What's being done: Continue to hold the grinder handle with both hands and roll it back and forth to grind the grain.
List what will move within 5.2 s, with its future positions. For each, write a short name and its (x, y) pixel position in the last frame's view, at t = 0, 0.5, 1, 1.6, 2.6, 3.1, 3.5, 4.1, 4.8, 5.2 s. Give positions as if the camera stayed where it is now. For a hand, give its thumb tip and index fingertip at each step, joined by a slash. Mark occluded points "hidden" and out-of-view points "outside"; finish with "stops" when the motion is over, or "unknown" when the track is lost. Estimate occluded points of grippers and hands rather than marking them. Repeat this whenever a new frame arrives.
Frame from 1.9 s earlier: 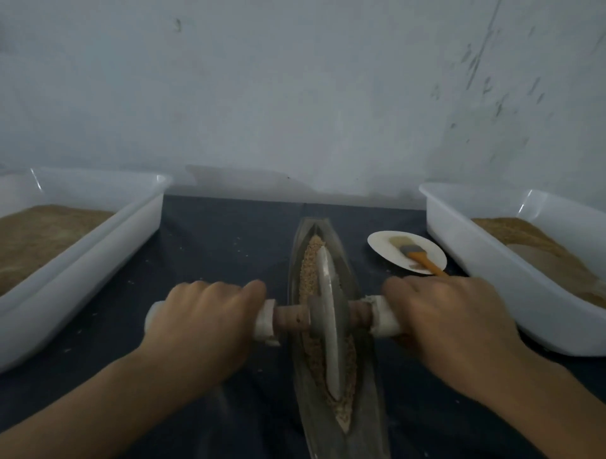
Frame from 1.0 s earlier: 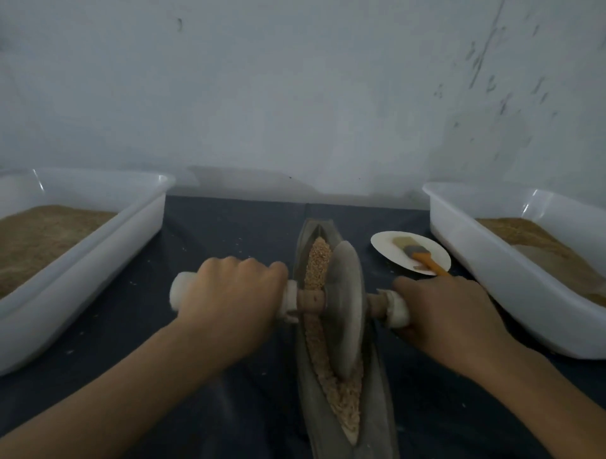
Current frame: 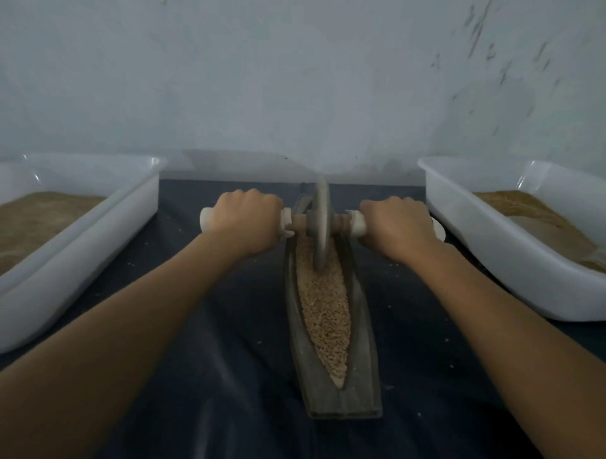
metal grinding wheel with white-gripped axle handle: (322, 223) (340, 286) (315, 244) (325, 221) (326, 241) (317, 231) (331, 270) (319, 225) (328, 225) (338, 288)
left hand: (275, 226)/(270, 220) (251, 291)/(255, 272) (270, 249)/(262, 242) (275, 217)/(271, 209) (269, 242)/(270, 232) (268, 232)/(266, 224) (270, 275)/(271, 256) (274, 230)/(269, 220) (276, 218)/(277, 211) (253, 288)/(254, 272)
right hand: (360, 234)/(371, 223) (393, 322)/(405, 293) (368, 251)/(378, 236) (357, 227)/(365, 219) (364, 260)/(379, 246) (358, 226)/(361, 214) (378, 287)/(394, 268) (355, 230)/(363, 219) (355, 235)/(367, 226) (401, 320)/(415, 299)

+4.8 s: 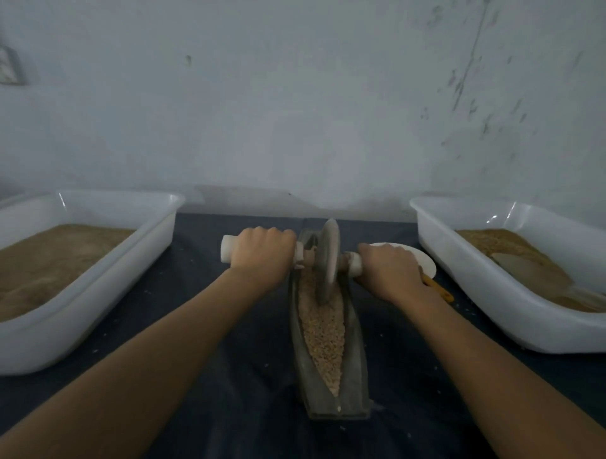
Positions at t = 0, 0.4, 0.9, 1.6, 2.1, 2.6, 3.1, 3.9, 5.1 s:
metal grinding wheel with white-gripped axle handle: (328, 259) (336, 317) (322, 261) (324, 255) (322, 297) (324, 307) (323, 259) (321, 256) (334, 314)
left hand: (281, 252)/(283, 247) (260, 316)/(262, 302) (276, 260)/(277, 252) (279, 251)/(279, 244) (268, 295)/(263, 291) (260, 319)/(257, 307) (277, 253)/(276, 247) (276, 256)/(274, 248) (262, 322)/(265, 300)
right hand: (352, 269)/(363, 261) (393, 349)/(404, 329) (355, 266)/(365, 260) (356, 264)/(365, 259) (375, 311)/(386, 299) (381, 318)/(388, 303) (351, 266)/(364, 260) (353, 262)/(361, 255) (378, 338)/(388, 319)

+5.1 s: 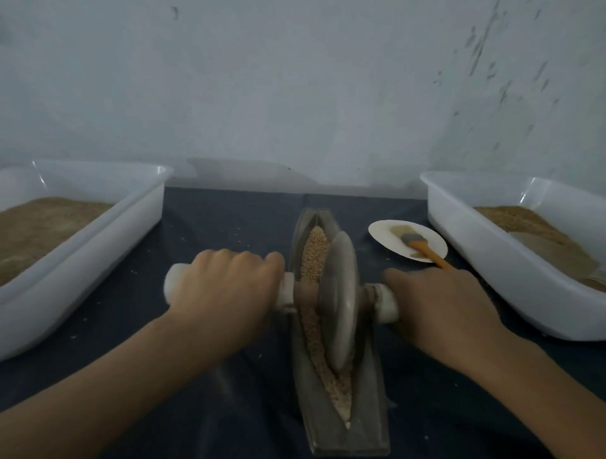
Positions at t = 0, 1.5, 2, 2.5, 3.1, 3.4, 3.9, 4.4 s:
metal grinding wheel with white-gripped axle handle: (339, 297) (352, 321) (323, 253) (327, 244) (346, 301) (315, 232) (343, 296) (335, 296)
left hand: (258, 305)/(262, 282) (229, 315)/(249, 303) (274, 252)/(268, 244) (274, 240)/(270, 232) (248, 315)/(258, 285) (275, 235)/(268, 227) (256, 299)/(258, 280) (256, 306)/(258, 285)
right hand: (386, 323)/(400, 303) (404, 357)/(406, 323) (370, 259)/(374, 247) (368, 253)/(376, 244) (381, 317)/(405, 305) (374, 247)/(372, 231) (386, 315)/(404, 301) (392, 317)/(405, 297)

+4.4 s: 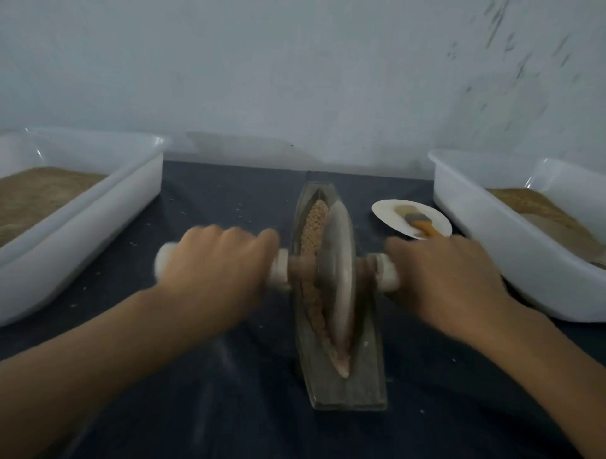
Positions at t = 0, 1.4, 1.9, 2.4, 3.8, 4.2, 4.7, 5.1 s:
metal grinding wheel with white-gripped axle handle: (337, 271) (326, 222) (330, 230) (334, 277) (331, 246) (332, 238) (334, 274) (320, 202)
left hand: (256, 279)/(258, 257) (271, 227)/(266, 213) (273, 222)/(270, 211) (245, 323)/(255, 281) (272, 251)/(272, 231) (276, 230)/(274, 217) (265, 276)/(256, 261) (274, 203)/(272, 200)
right hand: (393, 294)/(408, 273) (371, 237)/(379, 223) (372, 242)/(382, 232) (412, 311)/(409, 280) (367, 260)/(376, 243) (368, 254)/(376, 241) (416, 312)/(414, 281) (378, 219)/(384, 203)

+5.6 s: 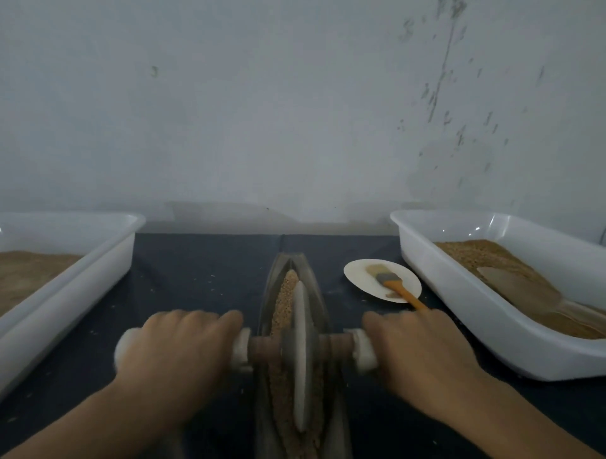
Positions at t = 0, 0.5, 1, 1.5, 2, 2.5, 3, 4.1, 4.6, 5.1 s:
metal grinding wheel with white-gripped axle handle: (301, 348) (297, 318) (286, 281) (294, 353) (298, 320) (294, 282) (299, 357) (294, 282) (300, 332) (293, 342)
left hand: (237, 349)/(226, 341) (243, 319)/(238, 307) (243, 282)/(236, 280) (236, 356)/(221, 350) (241, 324)/(233, 315) (243, 286)/(237, 282) (208, 392)/(202, 365) (240, 285)/(236, 277) (232, 335)/(221, 320) (211, 386)/(203, 360)
right hand: (362, 352)/(369, 336) (359, 341)/(363, 322) (342, 285)/(343, 269) (380, 377)/(376, 347) (347, 327)/(355, 313) (335, 288)/(344, 279) (368, 373)/(378, 351) (335, 287)/(344, 278) (353, 342)/(365, 328) (376, 355)/(371, 332)

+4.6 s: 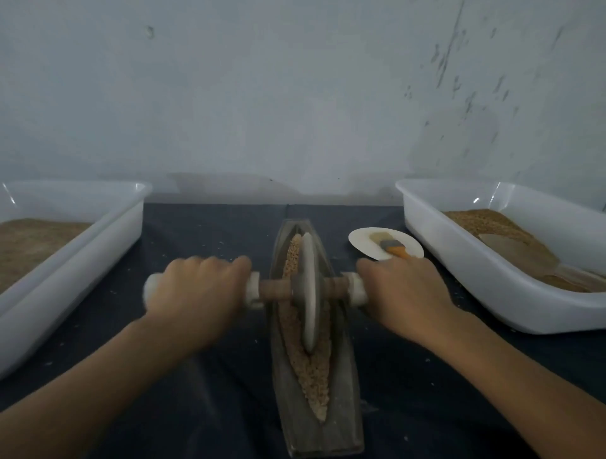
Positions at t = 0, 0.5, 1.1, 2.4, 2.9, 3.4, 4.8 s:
metal grinding wheel with white-gripped axle handle: (309, 290) (303, 298) (306, 253) (312, 257) (323, 323) (303, 250) (304, 246)
left hand: (244, 293)/(235, 278) (227, 337)/(220, 312) (248, 254)/(244, 244) (245, 253)/(242, 245) (216, 358)/(218, 324) (247, 248)/(241, 242) (251, 245)/(247, 241)
right hand: (359, 300)/(371, 286) (380, 311)/(377, 289) (343, 259)/(353, 250) (346, 264)/(360, 258) (400, 367)/(398, 320) (346, 250)/(356, 243) (343, 249)/(353, 244)

